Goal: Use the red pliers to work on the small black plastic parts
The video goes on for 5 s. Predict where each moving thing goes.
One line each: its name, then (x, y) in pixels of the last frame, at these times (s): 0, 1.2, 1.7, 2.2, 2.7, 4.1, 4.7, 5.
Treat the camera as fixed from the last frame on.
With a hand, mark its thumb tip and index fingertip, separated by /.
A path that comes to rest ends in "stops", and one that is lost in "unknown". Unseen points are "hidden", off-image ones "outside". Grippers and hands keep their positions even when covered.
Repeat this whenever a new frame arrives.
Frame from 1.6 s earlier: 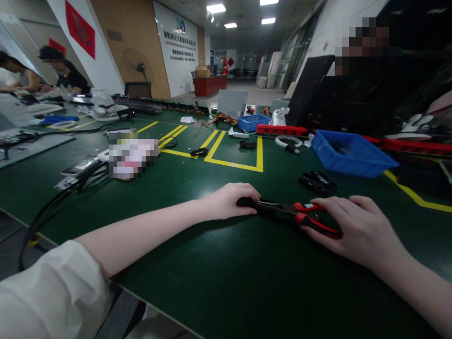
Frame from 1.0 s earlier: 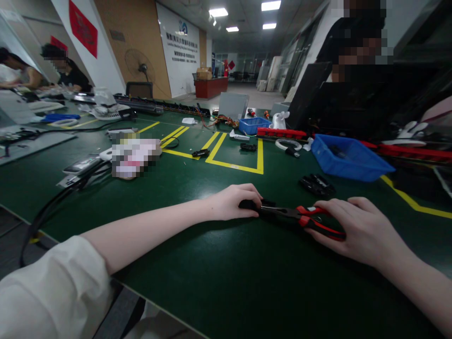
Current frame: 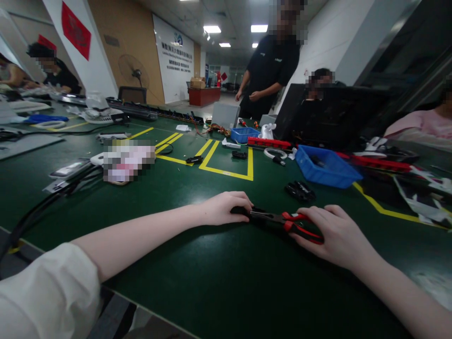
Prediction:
small black plastic part: (246, 211) (249, 212) (253, 213) stops
right hand: (293, 230)/(295, 215) (306, 223)/(291, 202) (300, 221)/(288, 207) (297, 222)/(287, 209) (297, 223)/(285, 210) (299, 225)/(289, 212) (296, 226)/(288, 212) (296, 223)/(288, 206)

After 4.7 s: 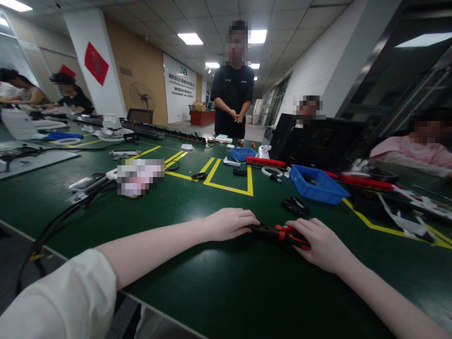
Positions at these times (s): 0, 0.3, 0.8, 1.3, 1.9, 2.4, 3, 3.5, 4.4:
right hand: (293, 239)/(285, 226) (293, 237)/(285, 220) (296, 238)/(286, 224) (294, 237)/(285, 222) (284, 242)/(286, 223) stops

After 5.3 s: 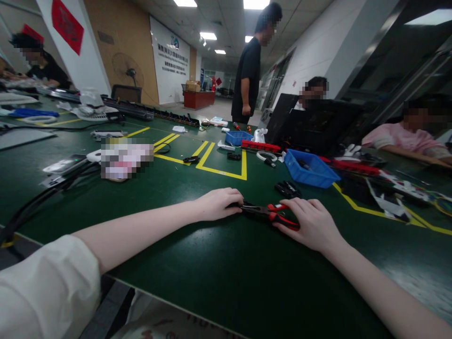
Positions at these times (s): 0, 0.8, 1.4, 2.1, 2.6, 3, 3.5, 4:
right hand: (276, 221)/(279, 204) (276, 221)/(280, 206) (279, 217)/(278, 195) (278, 220)/(278, 205) (277, 221)/(279, 207) (277, 222)/(276, 205) (276, 225)/(275, 209) (275, 226)/(275, 212)

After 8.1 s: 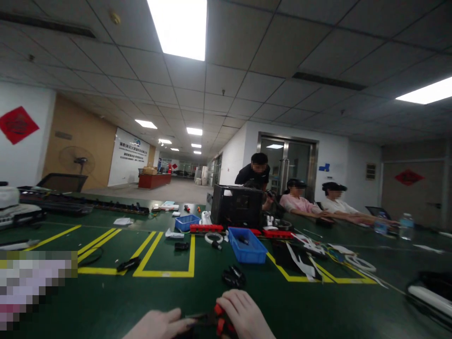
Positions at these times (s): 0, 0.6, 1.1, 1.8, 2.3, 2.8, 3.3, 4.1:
red-handled needle-nose pliers: (219, 318) (216, 321) (209, 322) (204, 328) (208, 329) (205, 329) (207, 329) (208, 330)
small black plastic part: (189, 331) (174, 334) outside outside outside outside outside outside
left hand: outside/(196, 328) outside/(189, 319) outside outside/(189, 332) outside/(190, 332) outside/(190, 327) outside/(187, 331) outside/(188, 333)
right hand: (220, 333)/(213, 304) (228, 320)/(212, 310) outside/(206, 312) (196, 338)/(204, 321) (198, 336)/(205, 329) (201, 322)/(202, 330) (204, 323)/(204, 326) (207, 323)/(204, 324)

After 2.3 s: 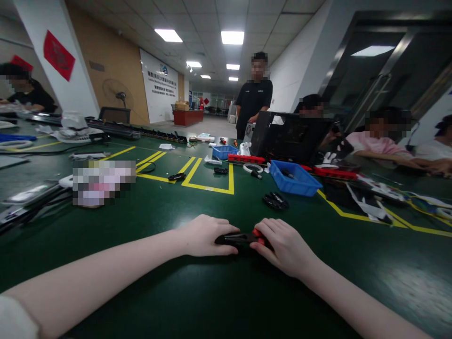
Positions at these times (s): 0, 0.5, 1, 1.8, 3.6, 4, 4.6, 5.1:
red-handled needle-nose pliers: (258, 237) (255, 237) (257, 237) (258, 238) hidden hidden hidden (257, 219)
small black plastic part: (230, 240) (231, 236) (231, 238) (233, 239) (232, 226) (233, 224) (234, 224) (231, 220)
left hand: (237, 253)/(240, 235) (237, 252)/(239, 231) (238, 254)/(237, 233) (238, 255)/(238, 234) (227, 227)/(234, 219) stops
right hand: (249, 240)/(254, 236) (253, 232)/(252, 236) (255, 233)/(253, 234) (258, 234)/(253, 233) unknown

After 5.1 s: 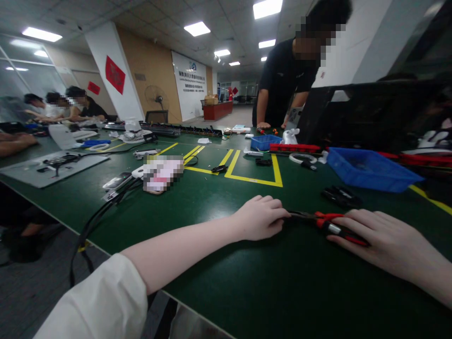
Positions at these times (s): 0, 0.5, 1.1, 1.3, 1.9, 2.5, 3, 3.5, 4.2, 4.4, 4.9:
red-handled needle-nose pliers: (321, 219) (320, 218) (329, 213) (329, 220) (323, 225) (324, 226) (323, 228) (330, 232) stops
small black plastic part: (288, 218) (282, 215) (276, 210) (275, 209) (278, 213) (283, 215) (286, 217) (284, 218) (278, 219) stops
left hand: (282, 221)/(288, 217) (279, 219)/(287, 212) (274, 215)/(283, 206) (272, 214)/(283, 204) (274, 218)/(290, 206) (275, 218)/(291, 208) (276, 217)/(293, 211) (278, 222)/(295, 214) (279, 225)/(295, 222) (279, 227)/(294, 224) (281, 228)/(296, 216)
right hand: (331, 236)/(331, 227) (332, 235)/(325, 210) (340, 231)/(345, 207) (340, 235)/(339, 211) (337, 239)/(328, 217) (335, 243)/(326, 217) (334, 245)/(328, 224) (341, 247)/(334, 224) (339, 251)/(331, 228) (342, 250)/(335, 225) (340, 250)/(331, 228)

